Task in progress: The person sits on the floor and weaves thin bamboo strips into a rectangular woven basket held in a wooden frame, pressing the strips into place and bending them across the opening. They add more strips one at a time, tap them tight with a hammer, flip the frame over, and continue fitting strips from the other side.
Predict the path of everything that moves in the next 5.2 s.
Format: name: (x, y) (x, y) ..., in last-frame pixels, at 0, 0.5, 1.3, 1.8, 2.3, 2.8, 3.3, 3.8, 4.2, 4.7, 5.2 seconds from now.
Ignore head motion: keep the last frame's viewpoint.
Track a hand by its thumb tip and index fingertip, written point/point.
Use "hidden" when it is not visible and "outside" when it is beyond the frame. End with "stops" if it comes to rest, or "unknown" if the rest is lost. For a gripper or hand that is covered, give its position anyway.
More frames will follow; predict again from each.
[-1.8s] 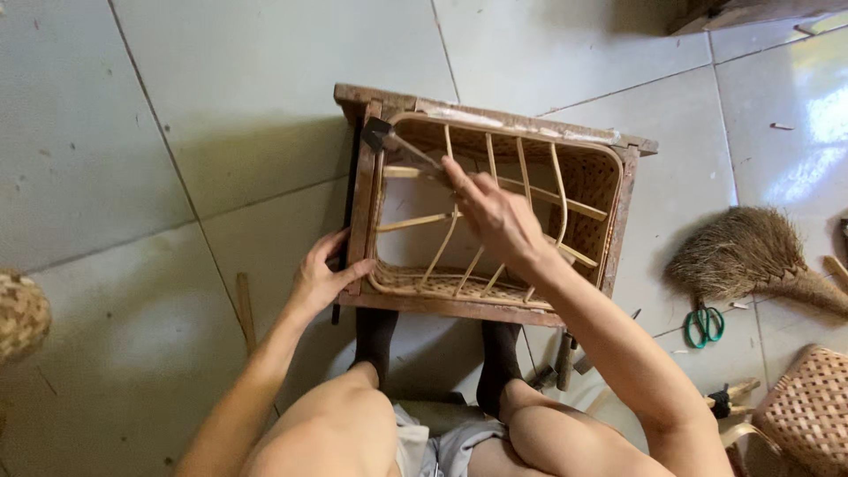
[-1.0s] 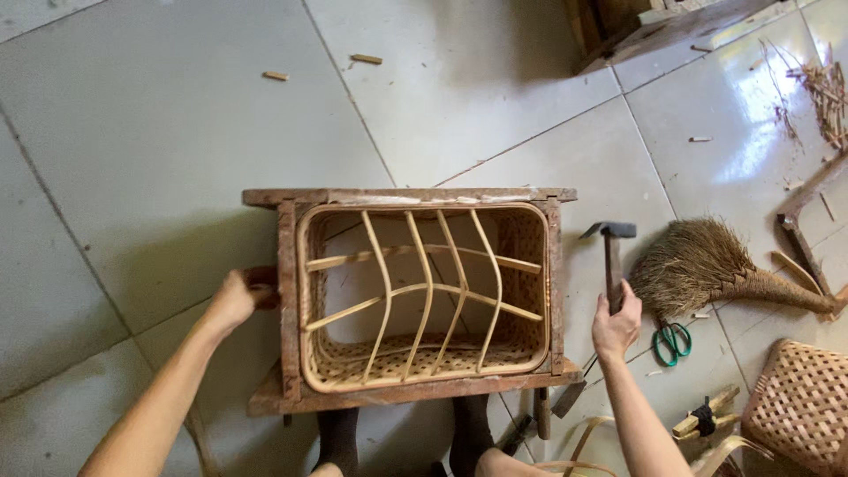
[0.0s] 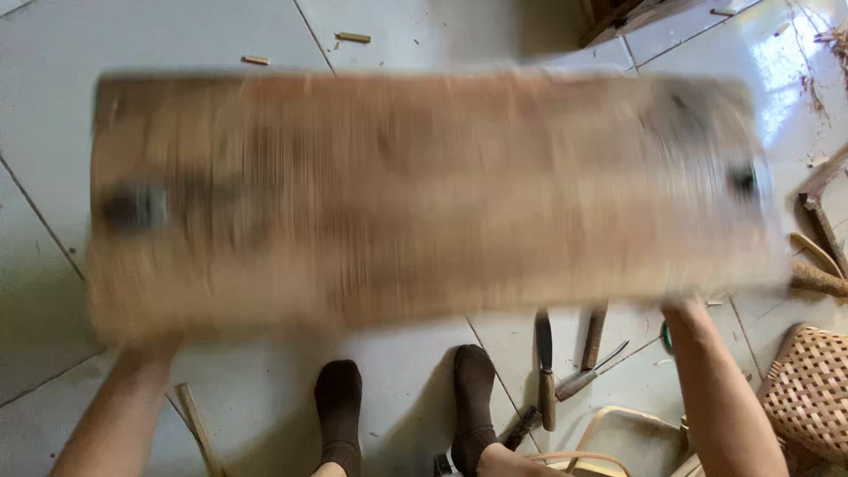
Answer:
wooden frame with woven basket: (424, 205) (422, 272) (415, 293) (416, 291) (427, 279) (437, 264) (436, 255) (439, 259) (432, 271) (416, 283) (400, 245)
hammer with wooden handle: (595, 331) (595, 331) (665, 269) (619, 342) (512, 345) (426, 368) (397, 313) (470, 293) (630, 245) (605, 301) (605, 301)
left hand: (225, 255)/(214, 233) (268, 295)/(265, 281) (299, 276)/(257, 246) (301, 277)/(260, 248) (301, 276)/(260, 247) (302, 266)/(266, 241) (307, 257)/(268, 229) (311, 259)/(274, 230) (271, 273)/(270, 242) (277, 291)/(270, 255) (221, 279)/(204, 244)
right hand: (621, 252)/(625, 231) (567, 254)/(574, 240) (659, 252)/(663, 255) (620, 354)/(624, 366) (476, 366)/(498, 363) (399, 379)/(416, 370) (350, 311)/(365, 325) (565, 346)/(554, 325) (622, 227)/(646, 225) (557, 274)/(558, 268) (571, 285)/(572, 277)

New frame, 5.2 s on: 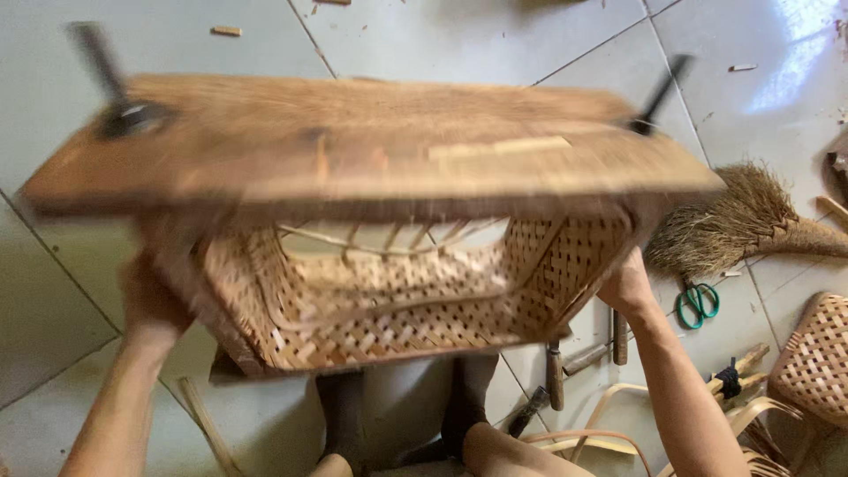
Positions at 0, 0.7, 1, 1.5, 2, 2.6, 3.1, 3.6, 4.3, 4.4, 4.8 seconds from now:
wooden frame with woven basket: (398, 225) (394, 246) (406, 236) (401, 228) (391, 234) (384, 239) (388, 240) (401, 203) (369, 139) stops
left hand: (211, 269)/(189, 234) (222, 260)/(218, 244) (229, 242)/(217, 220) (269, 329)/(219, 280) (328, 375)/(360, 353) (322, 388)/(335, 365) (331, 390)/(344, 375) (302, 319)/(315, 325) (255, 110)/(249, 75) (253, 115)/(249, 79) (251, 121)/(245, 87)
right hand: (580, 260)/(581, 252) (545, 230)/(552, 209) (540, 221)/(543, 201) (572, 275)/(573, 262) (568, 300)/(568, 287) (578, 320)/(572, 297) (577, 228)/(583, 207) (570, 128)/(574, 109) (461, 325)/(472, 319) (459, 324)/(472, 318) (455, 332)/(468, 324)

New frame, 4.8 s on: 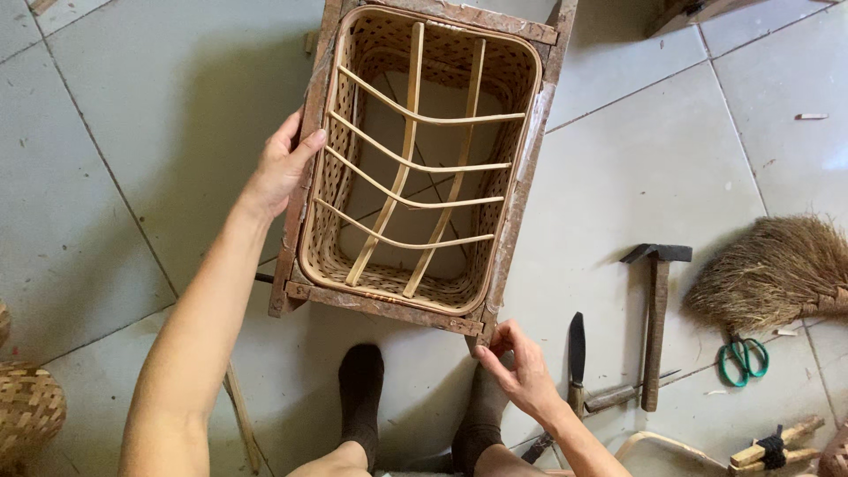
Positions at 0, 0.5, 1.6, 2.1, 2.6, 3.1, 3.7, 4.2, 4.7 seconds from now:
wooden frame with woven basket: (421, 156) (422, 153) (487, 204) (493, 200) (478, 189) (476, 191) (473, 199) (476, 204) (489, 203)
hammer with wooden handle: (657, 311) (657, 311) (657, 311) (650, 283) (411, 318) (216, 363) (312, 381) (668, 323) (647, 322)
left hand: (322, 132)/(320, 102) (320, 85)/(343, 63) (332, 225)/(311, 181) (347, 235)/(334, 183) (351, 231)/(338, 178) (347, 231)/(336, 176) (360, 265)/(363, 248) (373, 292)/(382, 270) (340, 197)/(346, 163)
right hand: (478, 350)/(492, 344) (465, 352)/(504, 306) (664, 244)/(705, 227) (651, 262)/(676, 253) (503, 307)/(490, 266) (405, 301)/(380, 263) (467, 331)/(451, 291) (673, 294)/(711, 274) (644, 281)/(663, 263)

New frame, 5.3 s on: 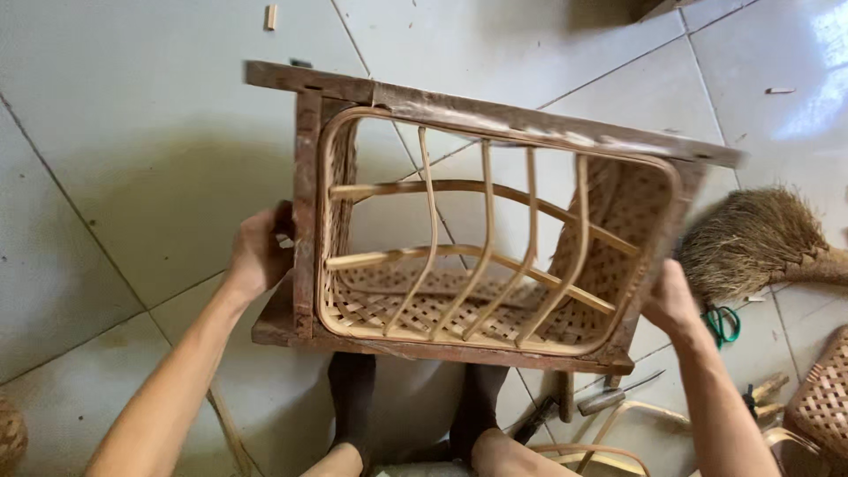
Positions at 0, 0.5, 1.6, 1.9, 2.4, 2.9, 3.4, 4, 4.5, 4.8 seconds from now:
wooden frame with woven basket: (488, 228) (478, 190) (433, 248) stops
hammer with wooden handle: (613, 380) (613, 380) (613, 380) (583, 307) (619, 297) (662, 275) (412, 307) (431, 312) (663, 234) (630, 257)
flat bamboo stick: (231, 435) (231, 435) (231, 435) (231, 435) (192, 409) (297, 241) (340, 220) (367, 215) (104, 249) (225, 377)
left hand: (304, 239)/(305, 223) (285, 257)/(285, 235) (280, 243)/(278, 220) (185, 310)/(155, 299) (206, 358)/(193, 363) (351, 203)/(349, 191) (359, 202)/(361, 190) (388, 202)/(388, 194) (117, 230)/(113, 228) (223, 309)/(210, 291)
right hand: (624, 280)/(623, 276) (634, 280)/(641, 273) (572, 242)/(582, 225) (626, 251)/(630, 238) (627, 267)/(648, 262) (668, 256)/(659, 244) (452, 285)/(454, 242) (464, 296)/(458, 259) (643, 230)/(666, 224) (614, 257)/(637, 248)

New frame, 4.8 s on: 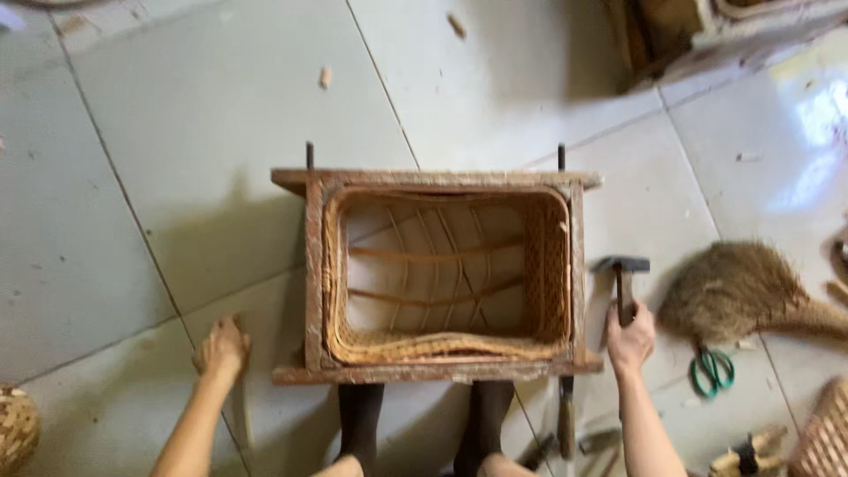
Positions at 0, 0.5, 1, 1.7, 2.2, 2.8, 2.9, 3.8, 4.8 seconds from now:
wooden frame with woven basket: (444, 276) (447, 273) (446, 258) (420, 240) (410, 240) outside stops
hammer with wooden handle: (625, 298) (619, 291) (619, 291) (619, 291) (620, 289) (615, 309) (614, 308) (575, 312) (758, 62)
flat bamboo stick: (240, 391) hidden hidden hidden (236, 328) (236, 328) (236, 328) hidden hidden
wooden frame with woven basket: (722, 34) (722, 34) (722, 34) (722, 34) (722, 34) (722, 34) (722, 34) (722, 34) outside
left hand: (244, 327)/(234, 311) (319, 258)/(327, 235) (284, 252)/(283, 230) (267, 229)/(255, 198) (471, 301)/(515, 307) (377, 169)/(399, 137) (394, 230)/(415, 206) (415, 375)/(423, 349) unknown
right hand: (612, 301)/(633, 294) (559, 261)/(559, 252) (585, 253)/(590, 232) (562, 251)/(551, 232) (591, 306)/(595, 295) (597, 341)/(618, 330) (593, 344)/(611, 335) (559, 327)/(573, 327) (707, 94)/(697, 111)

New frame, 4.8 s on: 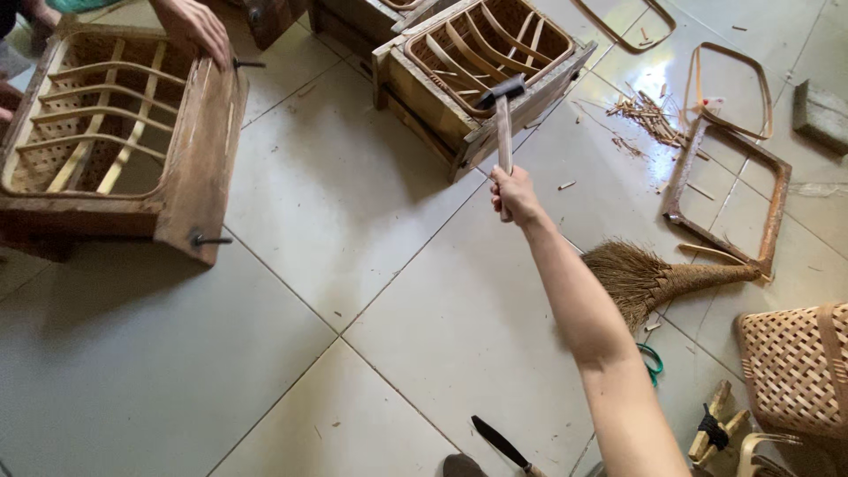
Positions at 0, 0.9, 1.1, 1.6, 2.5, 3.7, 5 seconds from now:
hammer with wooden handle: (504, 135) (597, 266) (604, 256) (539, 414) (567, 402) hidden (530, 378)
wooden frame with woven basket: (480, 73) (452, 263) (431, 259) (397, 257) (353, 290) (414, 369) (433, 397)
right hand: (493, 161)/(494, 173) (587, 345)/(588, 345) (605, 313)/(613, 322) outside (573, 473)/(576, 454) outside/(353, 448) (348, 471)/(382, 434)

